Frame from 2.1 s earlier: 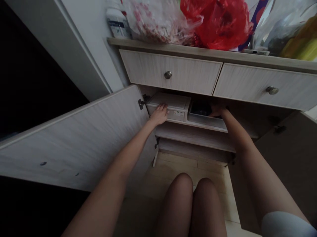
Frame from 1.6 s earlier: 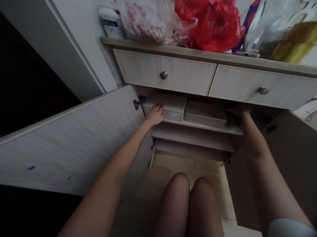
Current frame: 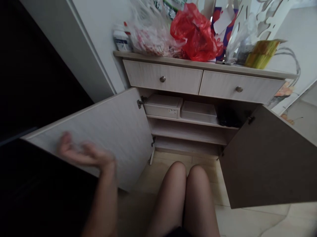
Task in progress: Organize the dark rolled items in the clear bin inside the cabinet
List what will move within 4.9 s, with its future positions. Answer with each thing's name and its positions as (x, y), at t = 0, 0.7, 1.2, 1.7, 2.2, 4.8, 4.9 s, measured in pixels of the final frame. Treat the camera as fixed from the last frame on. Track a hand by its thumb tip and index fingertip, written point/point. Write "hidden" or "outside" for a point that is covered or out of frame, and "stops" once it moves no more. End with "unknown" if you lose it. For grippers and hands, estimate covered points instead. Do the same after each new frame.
light wood cabinet door: (104, 135) (126, 142) (163, 127) (167, 124) stops
light wood cabinet door: (267, 161) (249, 149) (225, 134) (225, 130) stops
left hand: (100, 139)/(76, 129) (104, 158)/(103, 156) (176, 134)/(176, 134) (189, 121)/(188, 122) (191, 117)/(189, 117) stops

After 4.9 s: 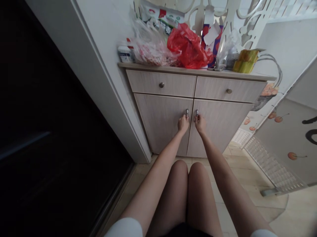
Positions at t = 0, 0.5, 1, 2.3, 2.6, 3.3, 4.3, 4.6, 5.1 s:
light wood cabinet door: (166, 124) (163, 129) (151, 137) (112, 137) stops
light wood cabinet door: (219, 127) (221, 132) (228, 137) (265, 152) stops
clear plastic bin: (195, 115) (195, 115) (195, 115) (195, 115) (195, 115) (196, 114) (191, 159) stops
left hand: (187, 119)/(187, 119) (177, 132)/(179, 131) (152, 148)/(153, 146) unknown
right hand: (196, 118)/(196, 118) (203, 129)/(203, 128) (228, 151)/(224, 148) unknown

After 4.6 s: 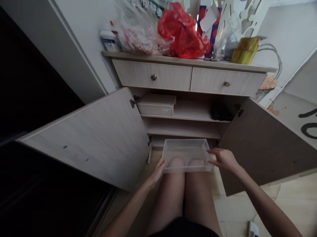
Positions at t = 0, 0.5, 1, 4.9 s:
navy folded umbrella: (217, 111) (216, 109) (208, 114) (187, 152)
right hand: (208, 156)/(208, 151) (212, 115)/(214, 114) (212, 119)/(214, 115) (211, 121)/(213, 119)

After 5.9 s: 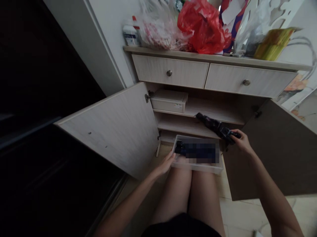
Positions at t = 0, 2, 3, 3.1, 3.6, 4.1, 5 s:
clear plastic bin: (197, 155) (196, 154) (197, 154) (197, 153) (218, 140) (219, 127) hidden
white plastic drawer case: (169, 101) (169, 100) (184, 105) (184, 105) (170, 112) (173, 116) (194, 120)
left hand: (176, 152)/(176, 147) (177, 104)/(177, 100) (171, 99)/(169, 104) (168, 100)/(168, 105) (149, 109)/(150, 112) (151, 115)/(152, 117) unknown

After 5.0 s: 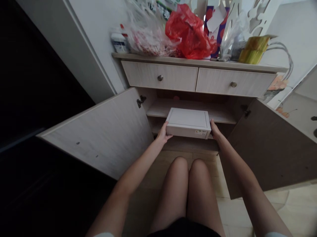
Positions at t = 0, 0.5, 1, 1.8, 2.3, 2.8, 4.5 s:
light wood cabinet door: (108, 134) (108, 134) (108, 134) (108, 134) (108, 134) (108, 134) (126, 136)
white plastic drawer case: (188, 123) (190, 113) (194, 112) (193, 107) (194, 103) stops

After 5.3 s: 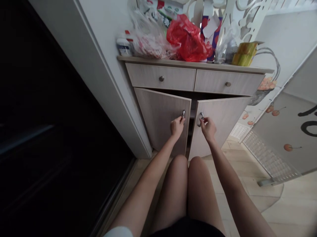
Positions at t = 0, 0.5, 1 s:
left hand: (184, 119)/(184, 120) (188, 113)/(187, 114) (188, 111)/(187, 112)
right hand: (202, 119)/(203, 121) (196, 111)/(197, 113) (195, 109)/(196, 110)

